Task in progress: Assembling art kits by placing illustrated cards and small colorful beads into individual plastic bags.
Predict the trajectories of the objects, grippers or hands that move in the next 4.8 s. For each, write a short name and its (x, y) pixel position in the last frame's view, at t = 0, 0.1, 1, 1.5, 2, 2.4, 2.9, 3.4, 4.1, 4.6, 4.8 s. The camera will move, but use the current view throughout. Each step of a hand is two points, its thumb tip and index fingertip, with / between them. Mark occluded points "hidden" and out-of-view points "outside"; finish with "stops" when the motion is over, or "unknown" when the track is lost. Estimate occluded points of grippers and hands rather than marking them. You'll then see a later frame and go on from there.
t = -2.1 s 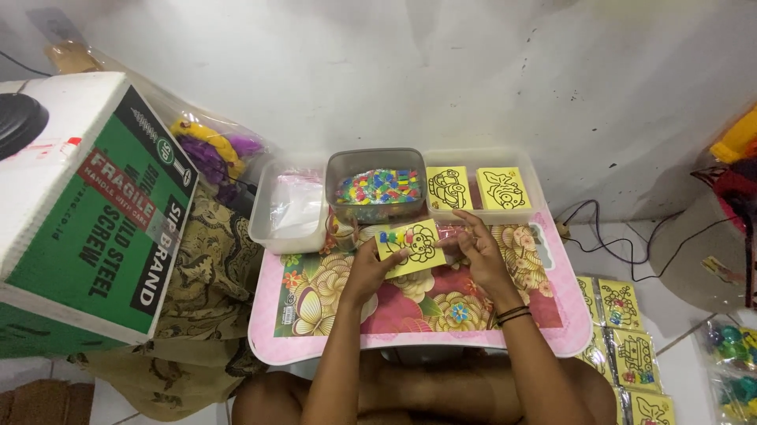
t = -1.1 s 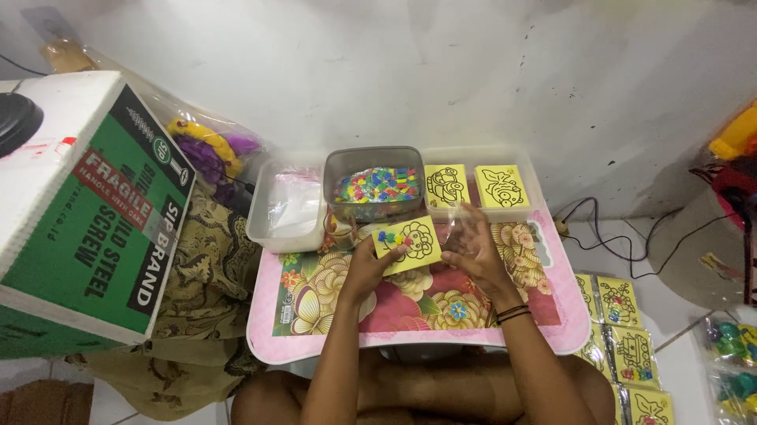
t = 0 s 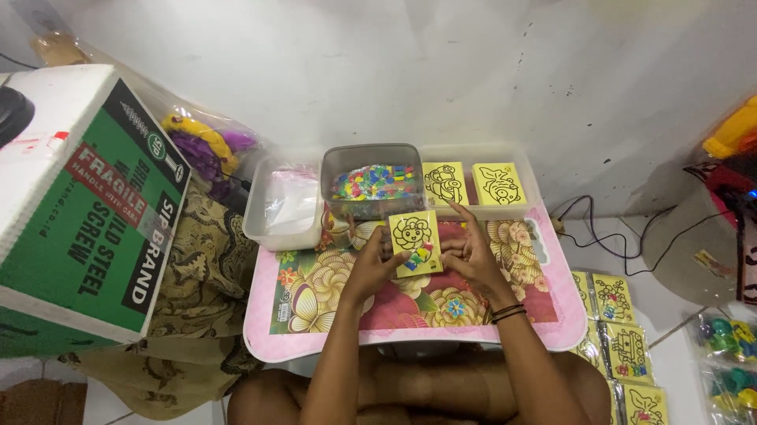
bagged yellow flower card with beads: (415, 243) (414, 243) (413, 242) (420, 247) (423, 250) (424, 255) (421, 256) (420, 254) (420, 256) stops
left hand: (412, 253)/(404, 238) (410, 252)/(401, 239) (410, 250)/(401, 237) (414, 255)/(405, 238) (417, 258)/(409, 229) (407, 247)/(407, 239) (410, 250)/(409, 246) (408, 247)/(409, 244) (409, 250)/(410, 245) (398, 243)/(397, 222) (397, 245)/(399, 232)
right hand: (442, 257)/(457, 200) (442, 257)/(455, 201) (433, 263)/(445, 207) (445, 246)/(457, 201) (439, 248)/(455, 203) (441, 250)/(455, 202) (437, 250)/(448, 207) (440, 248)/(452, 207) (437, 250)/(452, 202) (438, 252)/(439, 220) (436, 249)/(438, 226)

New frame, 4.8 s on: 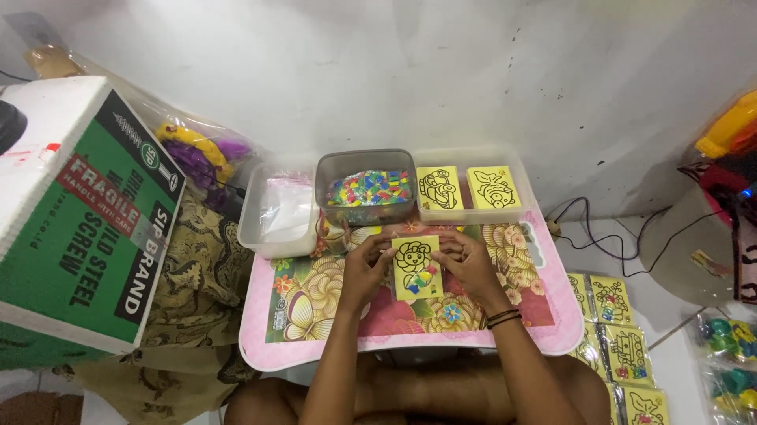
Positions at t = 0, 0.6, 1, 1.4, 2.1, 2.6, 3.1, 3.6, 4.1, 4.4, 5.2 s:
bagged yellow flower card with beads: (418, 267) (418, 272) (422, 268) (420, 267) (423, 269) (427, 269) (461, 256) (632, 278) (626, 290) (612, 292) (610, 279)
left hand: (393, 251)/(395, 238) (390, 246)/(395, 251) (401, 251)/(399, 257) (399, 249)/(400, 258) (396, 253)/(399, 262) (392, 251)/(400, 264) (382, 245)/(387, 258) (387, 249)/(391, 261) (377, 250)/(378, 259) (359, 253)/(359, 263) (385, 243)/(389, 252)
right hand: (432, 254)/(434, 231) (429, 255)/(438, 251) (434, 252)/(441, 247) (438, 245)/(440, 247) (441, 245)/(442, 244) (443, 243)/(444, 241) (485, 234)/(484, 235) (669, 273)/(666, 265) (650, 277)/(648, 280) (634, 278)/(634, 284) (608, 284)/(640, 251)

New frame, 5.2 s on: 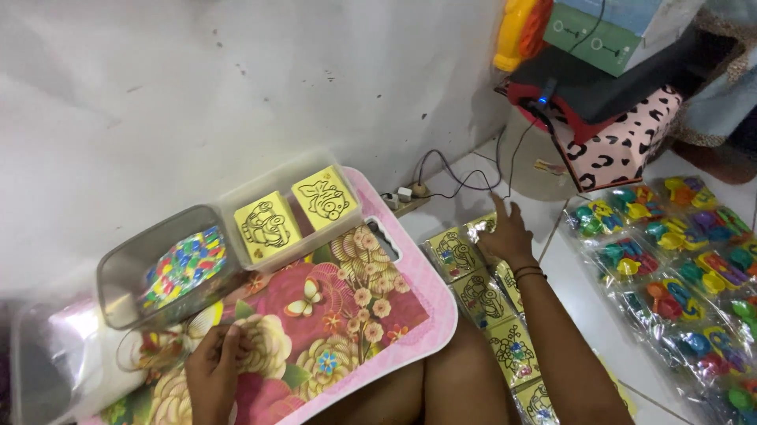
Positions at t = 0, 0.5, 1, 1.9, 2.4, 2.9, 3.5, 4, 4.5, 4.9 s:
bagged yellow flower card with beads: (480, 231) (483, 257) stops
clear plastic bag: hidden hidden hidden (104, 338) (106, 342) (23, 312) (286, 311) (275, 309) (271, 308) (273, 320)
left hand: (233, 332)/(246, 335) (231, 341)/(241, 349) (188, 362)/(229, 346) (124, 363)/(129, 352) (117, 365)/(115, 359) (18, 319)/(20, 326) (251, 344)/(249, 343) (262, 343)/(246, 313) (255, 333)/(259, 330) (232, 335)/(243, 350)
right hand: (480, 237)/(492, 193) (279, 333)/(277, 318) (267, 314)/(280, 312) (266, 308)/(286, 313) (268, 308)/(285, 312) (264, 306)/(280, 312) (307, 267)/(290, 296) (298, 281)/(291, 280) (296, 274)/(289, 272) (290, 275)/(291, 274)

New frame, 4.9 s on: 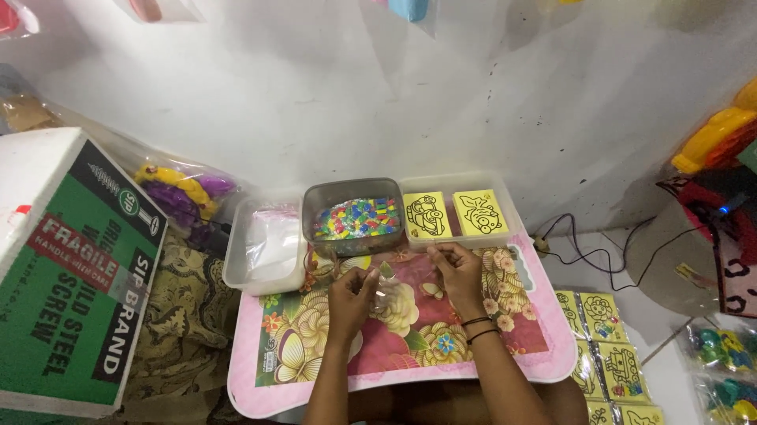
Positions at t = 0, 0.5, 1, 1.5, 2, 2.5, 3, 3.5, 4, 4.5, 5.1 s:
yellow fish card: (479, 213) (479, 213) (479, 213) (479, 213) (479, 213) (479, 213) (467, 209) (462, 205) (482, 241) (461, 262) (466, 257)
clear plastic bag: (408, 279) (408, 278) (407, 281) (408, 276) (407, 278) (397, 270) (403, 268) (402, 267) (397, 267) (400, 278) (403, 278)
left hand: (379, 273)/(379, 289) (376, 273)/(376, 287) (378, 274)/(379, 287) (377, 275)/(379, 282) (373, 271)/(377, 285) stops
right hand: (432, 250)/(432, 249) (444, 245)/(437, 255) (435, 261)/(435, 286) (444, 248)/(431, 262) (454, 249)/(437, 273) (481, 236)/(471, 243) (463, 216)/(484, 209) (464, 213)/(467, 209) (510, 242)/(499, 239) (475, 264)/(489, 246) (482, 257)/(497, 240)

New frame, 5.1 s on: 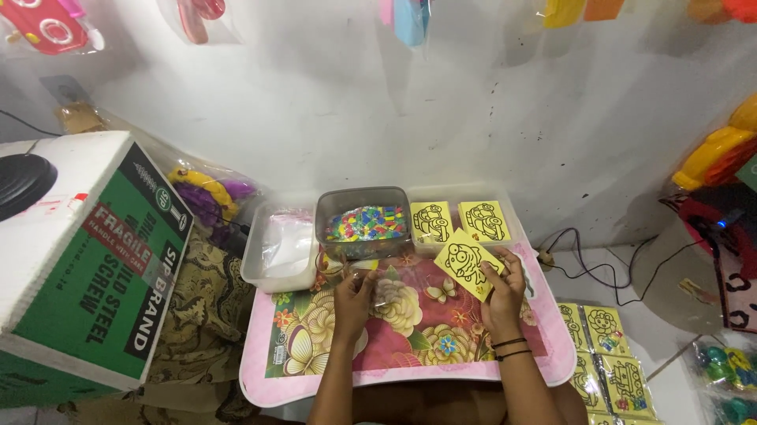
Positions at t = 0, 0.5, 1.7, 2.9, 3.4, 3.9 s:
yellow fish card: (470, 263) (467, 263) (448, 283) (412, 282) (400, 286) (396, 281)
left hand: (375, 274)/(382, 283) (378, 274)/(383, 287) (392, 282)/(396, 291) (394, 288)/(391, 289) (395, 288)/(391, 280) (386, 283)/(383, 271)
right hand: (485, 263)/(500, 248) (483, 261)/(495, 251) (452, 277)/(462, 254) (456, 277)/(446, 268) (451, 278)/(441, 278) (483, 260)/(472, 261)

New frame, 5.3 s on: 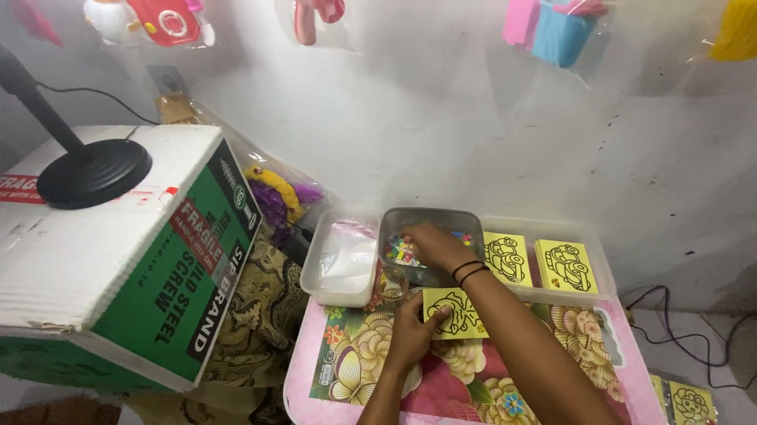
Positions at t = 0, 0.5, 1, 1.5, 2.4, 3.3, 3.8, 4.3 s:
yellow fish card: (454, 314) (455, 316) (454, 316) (457, 318) (470, 342) stops
clear plastic bag: (459, 314) (463, 317) (466, 315) (466, 316) (479, 342) stops
small packet of colorful beads: (406, 240) (469, 246) (530, 311) (477, 303) (475, 328) (467, 322) stops
left hand: (449, 310)/(446, 305) (446, 315)/(443, 306) (449, 314)/(442, 303) (451, 315)/(445, 306) (461, 342)/(459, 328) (459, 334)/(458, 327) stops
right hand: (422, 248)/(399, 234) (481, 250)/(481, 243) (550, 313)/(551, 307) (503, 314)/(508, 298) (484, 331)/(504, 337) (490, 329)/(489, 331) (482, 336)/(482, 325) (482, 328)/(479, 327)

